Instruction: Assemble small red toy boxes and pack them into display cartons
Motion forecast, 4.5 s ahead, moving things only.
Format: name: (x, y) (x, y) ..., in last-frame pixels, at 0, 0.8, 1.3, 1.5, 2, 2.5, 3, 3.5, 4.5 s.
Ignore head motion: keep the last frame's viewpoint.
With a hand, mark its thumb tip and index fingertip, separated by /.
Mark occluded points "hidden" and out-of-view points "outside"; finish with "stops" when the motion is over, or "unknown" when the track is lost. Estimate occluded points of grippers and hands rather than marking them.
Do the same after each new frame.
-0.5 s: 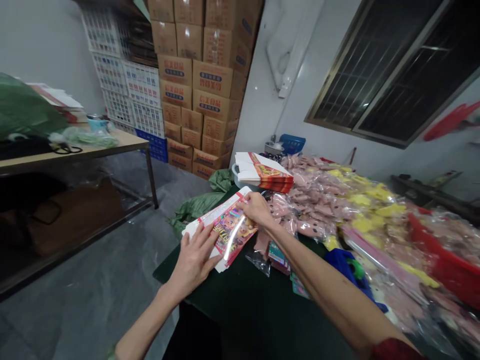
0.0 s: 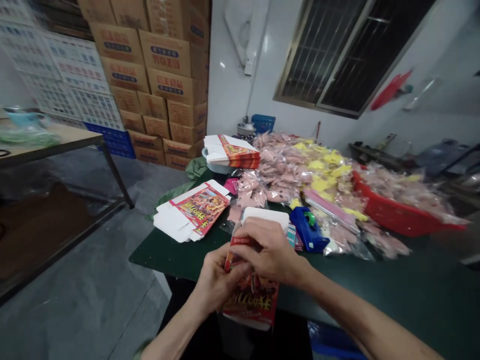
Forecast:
small red toy box: (253, 275) (272, 240) (276, 235) (276, 234) (283, 241) (283, 246) (282, 243) (277, 241) (277, 241)
left hand: (251, 264)/(248, 257) (258, 243)/(243, 211) (249, 223)/(251, 215) (257, 222)/(257, 211) (260, 233)/(270, 230) (264, 241)/(276, 236) (264, 247)/(273, 236) (265, 244)/(264, 229) (265, 242)/(263, 227)
right hand: (238, 245)/(237, 248) (285, 243)/(284, 229) (294, 239)/(296, 224) (293, 236)/(290, 225) (297, 240)/(294, 236) (300, 246)/(293, 240) (291, 252)/(292, 238) (330, 227)/(330, 232) (325, 238)/(325, 239)

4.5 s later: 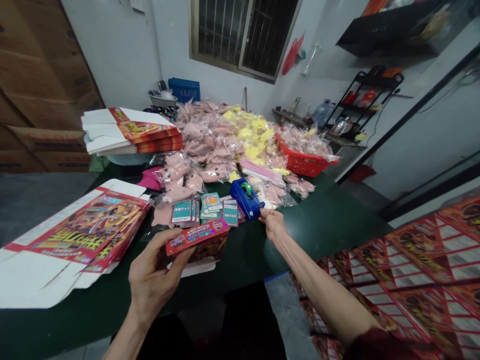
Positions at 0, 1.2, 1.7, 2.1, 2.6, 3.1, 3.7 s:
left hand: (189, 248)/(180, 232) (190, 256)/(182, 244) (192, 256)/(195, 235) (190, 254)/(205, 236) (189, 247)/(187, 221) (191, 254)/(191, 230) (190, 258)/(206, 238)
right hand: (260, 205)/(260, 205) (206, 246)/(230, 229) (208, 247)/(230, 230) (202, 255)/(224, 238) (215, 266)/(235, 245) (206, 247)/(230, 238) (206, 246)/(229, 235)

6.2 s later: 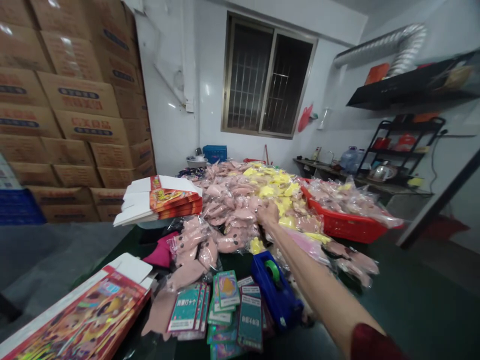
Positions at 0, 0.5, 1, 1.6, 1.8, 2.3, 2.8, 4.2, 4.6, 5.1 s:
pink toy in clear bag: (251, 208) outside outside hidden hidden outside outside outside outside hidden
colorful game cards: hidden hidden hidden hidden hidden outside (249, 319) (234, 282) (237, 283) (243, 282)
left hand: (203, 291)/(201, 274) outside unknown
right hand: (255, 199)/(259, 200) outside outside unknown

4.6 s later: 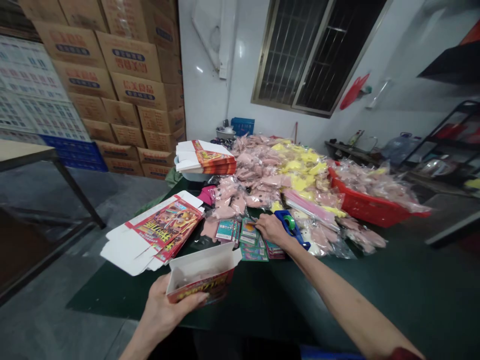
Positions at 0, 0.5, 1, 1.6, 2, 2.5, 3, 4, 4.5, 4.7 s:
small red toy box: (203, 277) (205, 279) (220, 288) (228, 276) (229, 281) (226, 290) (227, 291) (218, 281) (218, 271) (231, 273)
colorful game cards: (259, 222) (268, 215) (221, 287) hidden hidden hidden hidden hidden hidden hidden
left hand: (204, 293)/(199, 283) (207, 294)/(204, 279) (224, 316)/(224, 291) (210, 287)/(196, 266) (201, 282)/(204, 285) (203, 275)/(209, 281) (208, 286)/(212, 278) (204, 292)/(206, 279) (219, 275)/(216, 262) (230, 282)/(230, 271)
right hand: (254, 228)/(256, 227) (278, 220)/(274, 208) (240, 288)/(222, 279) (247, 277)/(261, 256) (253, 287)/(250, 274) (256, 294)/(248, 275) (255, 291)/(247, 277) (243, 300)/(239, 277) (293, 258)/(296, 243) (312, 232)/(310, 237)

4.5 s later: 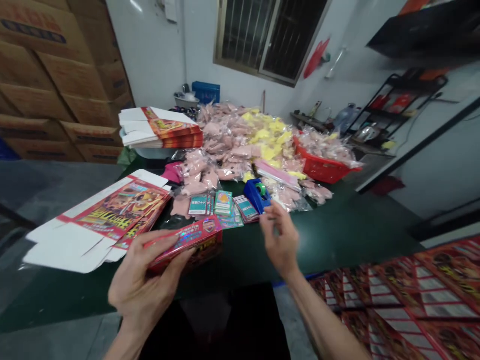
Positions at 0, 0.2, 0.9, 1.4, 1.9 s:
small red toy box: (189, 246) (204, 244) (203, 244) (206, 244) (205, 254)
left hand: (191, 249)/(185, 238) (204, 253)/(202, 243) (203, 250)/(199, 239) (203, 246)/(198, 238) (208, 259)/(194, 245)
right hand: (264, 219)/(266, 206) (279, 195)/(277, 200) (276, 202)/(274, 203) (265, 230)/(264, 237) (213, 256)/(214, 271)

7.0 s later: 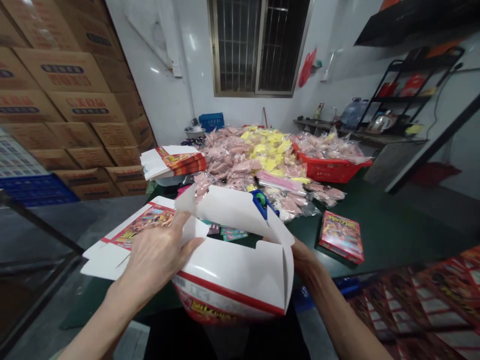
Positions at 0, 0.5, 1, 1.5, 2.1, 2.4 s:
large red and white display carton: (234, 260) (250, 286) (254, 303) (261, 320) (257, 323) (249, 328)
left hand: (197, 234)/(183, 221) (218, 270)/(216, 252) outside/(226, 293) outside/(233, 310) outside/(233, 311) outside
right hand: (269, 230)/(270, 240) (277, 236)/(271, 239) (273, 250)/(270, 255) (294, 254)/(268, 253) (265, 290)/(274, 242) (269, 295)/(281, 244)

